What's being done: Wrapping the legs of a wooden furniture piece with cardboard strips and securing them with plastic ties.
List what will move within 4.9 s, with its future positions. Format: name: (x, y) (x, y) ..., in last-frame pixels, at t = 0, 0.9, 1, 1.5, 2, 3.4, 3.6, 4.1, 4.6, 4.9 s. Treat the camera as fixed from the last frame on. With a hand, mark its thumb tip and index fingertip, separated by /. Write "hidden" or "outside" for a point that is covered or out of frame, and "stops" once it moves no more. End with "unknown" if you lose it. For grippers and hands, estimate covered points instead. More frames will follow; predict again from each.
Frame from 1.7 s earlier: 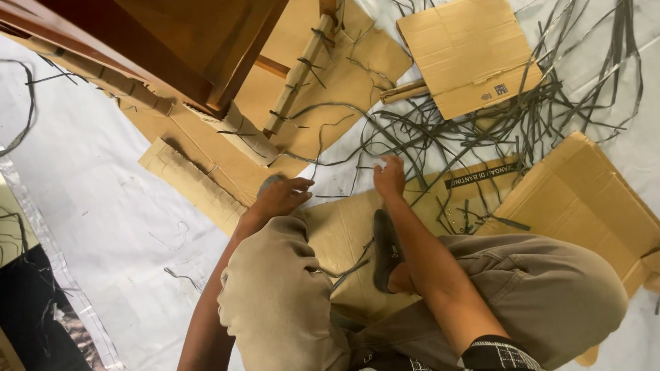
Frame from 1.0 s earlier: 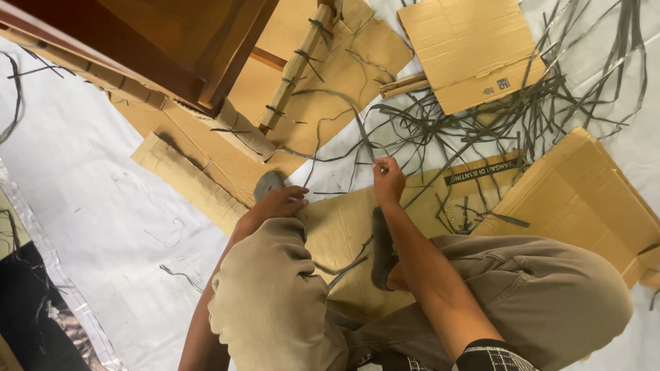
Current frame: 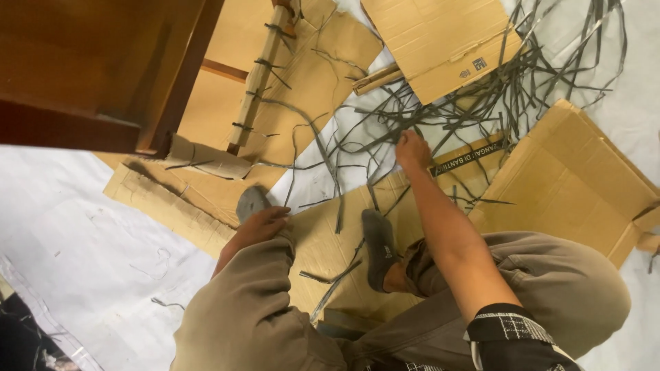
short grey plastic tie: hidden (391, 127) (389, 120) (337, 134) (306, 197) (266, 125) (223, 107) (199, 132) (214, 145) (236, 162)
left hand: (291, 221)/(293, 209) (280, 178)/(283, 164) (300, 170)/(300, 158) (306, 176)/(307, 170) (296, 189)/(295, 185) (192, 158)/(176, 147) (169, 139)/(158, 118) (180, 145)/(179, 133) (201, 163)/(207, 165) (219, 156)/(222, 158)
right hand: (404, 138)/(403, 134) (393, 126)/(396, 124) (386, 118)/(388, 117) (337, 123)/(335, 122) (306, 191)/(308, 188) (266, 132)/(268, 127) (234, 114)/(229, 106) (221, 126)/(221, 120) (241, 143)/(243, 140) (238, 156)/(240, 154)

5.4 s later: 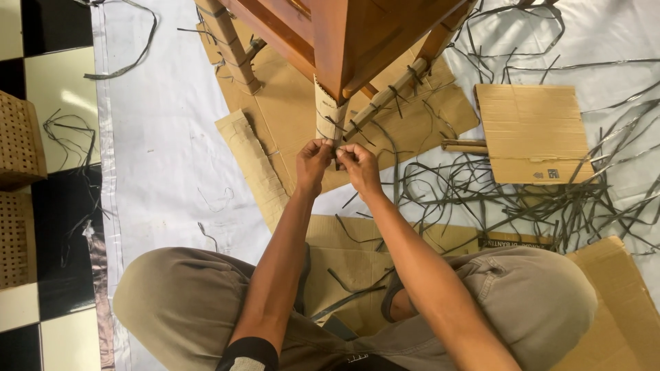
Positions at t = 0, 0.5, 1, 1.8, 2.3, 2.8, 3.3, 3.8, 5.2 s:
left hand: (330, 141)/(330, 145) (326, 141)/(326, 144) (327, 144)/(327, 147) (337, 147)/(334, 153) (341, 149)/(338, 155) (335, 151)/(335, 155) (331, 161)/(327, 154) (324, 154)/(322, 156) (326, 157)/(324, 148)
right hand: (337, 151)/(336, 150) (341, 152)/(341, 149) (346, 149)/(345, 148) (341, 159)/(338, 159) (338, 162)/(335, 164) (335, 162)/(339, 155) (337, 156)/(329, 147) stops

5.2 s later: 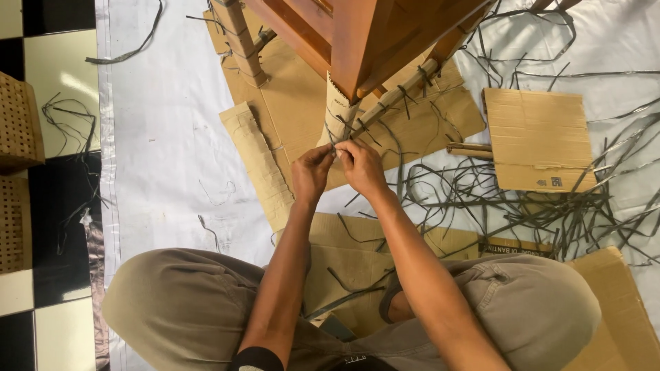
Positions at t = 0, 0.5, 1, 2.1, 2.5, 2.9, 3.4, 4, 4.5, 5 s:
short grey plastic tie: (334, 147) (336, 146) (340, 138) (343, 151) (343, 147) (340, 148) (340, 142) (341, 140) (339, 136) (340, 134)
left hand: (333, 157)/(331, 148) (326, 147)/(327, 153) (320, 135)/(320, 141) (344, 156)/(346, 157) (345, 159)/(346, 157) (338, 159)/(338, 150) (337, 149)/(337, 151) (336, 141)/(338, 146) stops
right hand: (341, 154)/(335, 150) (350, 149)/(348, 144) (360, 141)/(362, 138) (343, 161)/(346, 158) (346, 150)/(347, 148) (343, 148)/(344, 146) (347, 144)/(340, 140) stops

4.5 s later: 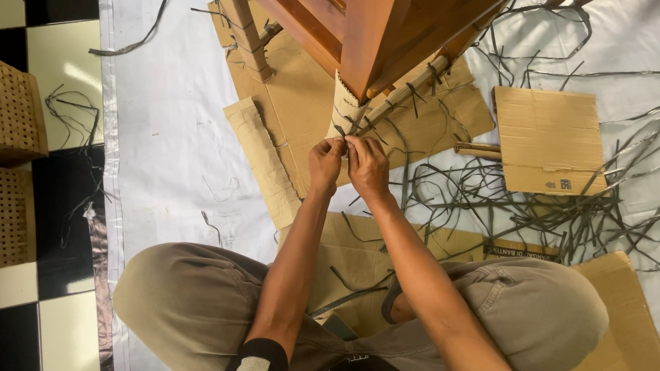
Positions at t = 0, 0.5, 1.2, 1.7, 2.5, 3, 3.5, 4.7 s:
short grey plastic tie: (343, 136) (348, 133) (348, 133) (350, 132) (356, 130) (368, 143) stops
thin dark plastic tie: (362, 240) (362, 240) (362, 240) (362, 240) (362, 240) (362, 240) (369, 234) (408, 132)
left hand: (342, 140)/(346, 146) (339, 140)/(343, 144) (338, 144)/(338, 140) (338, 136)/(337, 138) (348, 135)/(350, 141) (362, 187)/(358, 190) (363, 209)/(361, 207) (321, 135)/(321, 138)
right hand: (351, 143)/(345, 138) (348, 143)/(346, 140) (346, 142)/(343, 139) (352, 143)/(360, 143) (374, 146)/(378, 143) (401, 205)/(402, 204) (391, 218)/(390, 222) (402, 137)/(403, 137)

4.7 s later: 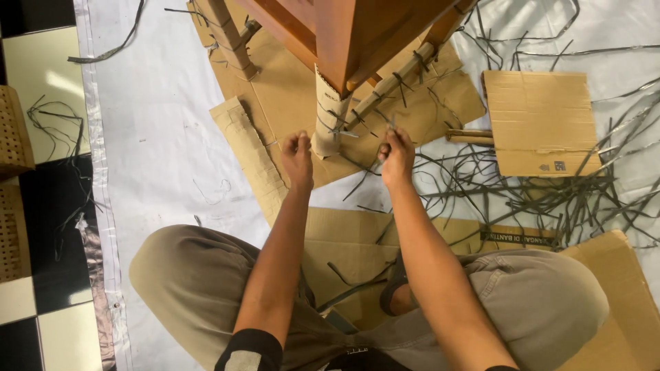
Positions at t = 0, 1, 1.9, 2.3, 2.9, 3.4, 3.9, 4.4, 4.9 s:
thin dark plastic tie: (390, 126) (336, 152) (334, 173) (337, 171) (334, 161) stops
left hand: (305, 133)/(306, 136) (317, 151)/(315, 151) (336, 162)/(335, 164) (339, 166)/(337, 167) (333, 172)/(334, 166) (330, 165)/(328, 158) (331, 157)/(333, 158) (335, 163)/(334, 157) (325, 163)/(324, 163)
right hand: (388, 130)/(389, 129) (358, 149)/(361, 149) (336, 178)/(334, 179) (340, 179)/(337, 178) (337, 160)/(337, 157) (338, 165)/(334, 161) (337, 162)/(336, 160) (338, 164)/(335, 159) (347, 160)/(345, 156)

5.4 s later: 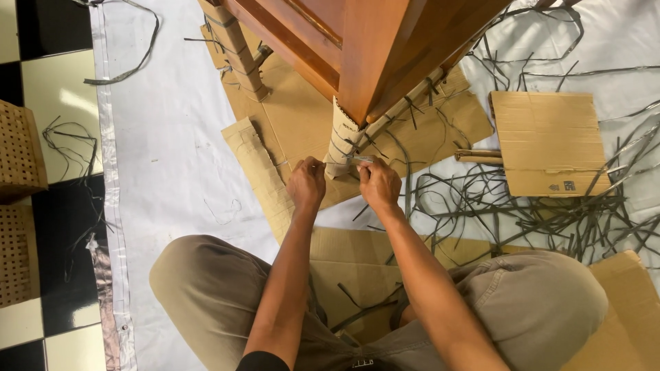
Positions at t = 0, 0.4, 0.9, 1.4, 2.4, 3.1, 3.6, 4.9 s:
thin dark plastic tie: (341, 165) (343, 173) (344, 179) (341, 178) (342, 167) (343, 166) (340, 166) (347, 164)
left hand: (322, 166)/(320, 169) (330, 177)/(329, 176) (346, 182)/(345, 179) (345, 184)/(344, 182) (338, 165)/(340, 171) (340, 164)/(342, 170) (335, 167)/(336, 167) (338, 169)/(337, 173)
right hand: (360, 168)/(362, 167) (360, 177)/(362, 176) (346, 188)/(345, 184) (344, 170)/(345, 168) (343, 173)/(343, 169) (346, 171)/(346, 169) (346, 172)/(341, 169) (357, 159)/(359, 163)

